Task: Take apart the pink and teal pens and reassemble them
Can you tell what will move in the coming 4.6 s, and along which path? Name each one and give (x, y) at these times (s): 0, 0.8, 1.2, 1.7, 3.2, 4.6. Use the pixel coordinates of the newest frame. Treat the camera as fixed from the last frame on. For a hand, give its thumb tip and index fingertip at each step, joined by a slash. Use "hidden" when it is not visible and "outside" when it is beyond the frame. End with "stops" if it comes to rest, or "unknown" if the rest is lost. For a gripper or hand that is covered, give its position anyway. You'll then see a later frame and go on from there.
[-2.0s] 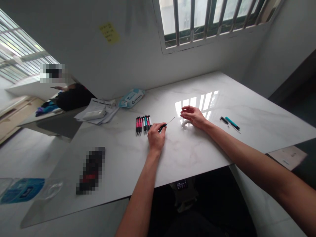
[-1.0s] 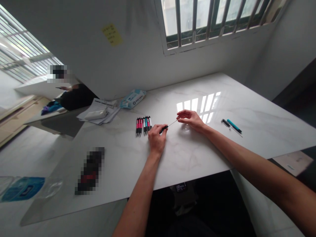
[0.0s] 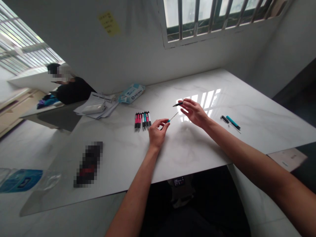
teal pen: (165, 123) (159, 123) (159, 123) (162, 124) (166, 125) (167, 125)
black pen top: (178, 104) (182, 112) (179, 113) (175, 117) (174, 122) (174, 122)
left hand: (169, 122)/(169, 120) (162, 122)/(163, 120) (162, 123)/(164, 120) (165, 124)/(166, 121) (169, 125)/(171, 122) (170, 125)/(172, 123)
right hand: (181, 104)/(180, 103) (176, 115)/(176, 111) (176, 116)/(175, 111) (175, 120)/(174, 116) (175, 121)/(176, 122) (174, 121)/(177, 123)

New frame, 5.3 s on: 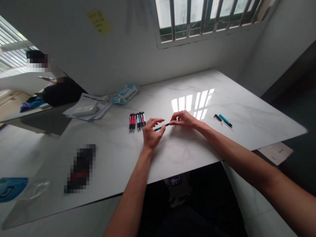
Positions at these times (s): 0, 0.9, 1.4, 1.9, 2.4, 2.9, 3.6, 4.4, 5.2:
teal pen: (160, 128) (160, 120) (149, 119) (144, 121) hidden hidden hidden (145, 119) (145, 119)
black pen top: (218, 118) (218, 118) (218, 118) (218, 118) (218, 118) (218, 118) (220, 110) (166, 123) (157, 119)
left hand: (164, 125)/(165, 121) (129, 118)/(131, 116) (134, 119)/(136, 116) (138, 120)/(140, 116) (144, 119)/(147, 116) (146, 119)/(149, 116) (148, 119)/(151, 117) (171, 124)/(169, 121) (161, 119)/(162, 116)
right hand: (168, 124)/(171, 124) (171, 121)/(172, 121) (155, 125)/(158, 125) (150, 131)/(152, 129) (216, 118)/(205, 109) (224, 122)/(212, 111) (219, 115)/(214, 106) (185, 123)/(180, 118) (192, 109)/(192, 107)

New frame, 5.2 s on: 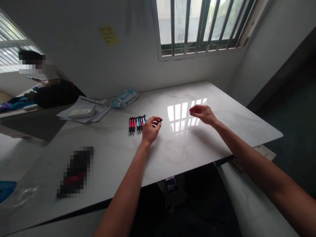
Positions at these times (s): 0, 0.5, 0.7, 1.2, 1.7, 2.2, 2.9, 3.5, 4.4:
teal pen barrel: (218, 125) (218, 125) (218, 125) (218, 125) (218, 125) (218, 125) (218, 125) (218, 125) (201, 118)
black pen top: (158, 122) (163, 125) (164, 125) (164, 125) (165, 125) (165, 125) (165, 125) (160, 120) (162, 121)
left hand: (161, 123)/(162, 120) (165, 126)/(167, 124) (166, 126)/(168, 124) (166, 126)/(168, 124) (167, 127)/(169, 125) (168, 126)/(170, 124) (166, 122)/(164, 120) (164, 123)/(162, 118) (167, 124)/(165, 122)
right hand: (189, 115)/(189, 113) (168, 125)/(168, 121) (168, 124)/(169, 121) (168, 123)/(169, 124) (169, 123)/(171, 126) (169, 125)/(171, 126) (167, 127)/(170, 128) (214, 123)/(203, 110) (205, 125)/(196, 110)

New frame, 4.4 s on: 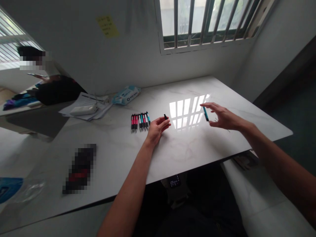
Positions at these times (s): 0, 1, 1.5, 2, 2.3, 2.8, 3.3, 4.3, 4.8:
teal pen barrel: (206, 114) (170, 124) (168, 124) (169, 124) (168, 124) (168, 123) (167, 124) (169, 126) (169, 126)
small metal spring: (217, 124) (217, 124) (217, 124) (207, 124) (206, 127) (205, 132) (200, 133) (170, 114) (170, 115)
right hand: (210, 122)/(200, 106) (219, 121)/(218, 116) (218, 122)/(218, 122) (208, 124)/(207, 121) (201, 124)/(199, 126) (208, 130)/(206, 131) (200, 132)/(200, 135) (170, 116)/(171, 113) (169, 116)/(172, 115)

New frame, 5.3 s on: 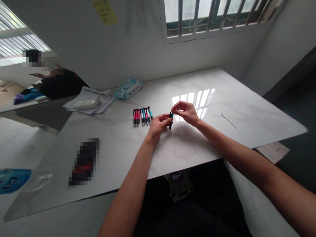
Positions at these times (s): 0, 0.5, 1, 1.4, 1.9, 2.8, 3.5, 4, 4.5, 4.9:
teal pen barrel: (171, 121) (170, 121) (170, 120) (170, 120) (170, 121) (171, 121) (166, 116) (165, 115) (166, 119) (167, 118)
black pen top: (170, 115) (168, 114) (168, 114) (169, 114) (169, 114) (170, 115) (163, 111) (162, 110) (164, 112) (165, 112)
thin ink refill: (229, 121) (229, 121) (229, 121) (226, 118) (183, 98) (169, 105) (156, 106) (157, 105) (164, 106) (169, 105)
small metal spring: (222, 116) (222, 116) (222, 116) (222, 116) (222, 116) (222, 116) (222, 116) (219, 120) (189, 102) (175, 108)
left hand: (175, 119)/(173, 115) (173, 118)/(171, 114) (173, 118)/(171, 114) (174, 118)/(171, 115) (174, 119)/(171, 115) (174, 120)/(172, 115) (168, 114)/(165, 110) (167, 114)/(163, 110) (169, 115)/(166, 112) (170, 116)/(167, 113)
right hand: (171, 111)/(174, 110) (171, 111)/(170, 111) (221, 108)/(221, 108) (233, 120)/(234, 121) (191, 104)/(190, 105) (171, 113)/(171, 114) (216, 117)/(216, 115) (221, 120)/(219, 120) (190, 104)/(189, 101) (175, 110)/(174, 108)

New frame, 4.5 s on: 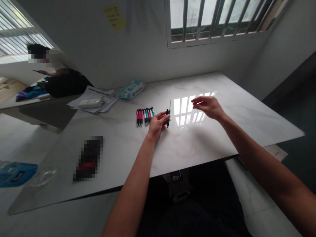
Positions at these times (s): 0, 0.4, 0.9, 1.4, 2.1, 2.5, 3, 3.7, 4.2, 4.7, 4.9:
black pen top: (167, 113) (168, 113) (167, 112) (167, 112) (168, 112) (168, 113) (171, 115) stops
thin ink refill: (170, 106) (172, 106) (171, 106) (171, 105) (172, 106) (173, 107) (177, 109) (177, 109) (178, 110) (178, 112) (176, 110)
small metal spring: (193, 103) (177, 109) (176, 112) (177, 111) (178, 115) (181, 108) (182, 102) (182, 102) (181, 104) (179, 110) hidden
right hand: (192, 106)/(191, 102) (178, 111)/(176, 109) (177, 114)/(174, 113) (177, 115)/(175, 112) (178, 117)/(174, 108) (179, 110)/(177, 103) (182, 104)/(180, 96) (182, 104)/(179, 96) (181, 106)/(178, 98) (178, 113)/(174, 105) (173, 118)/(173, 114)

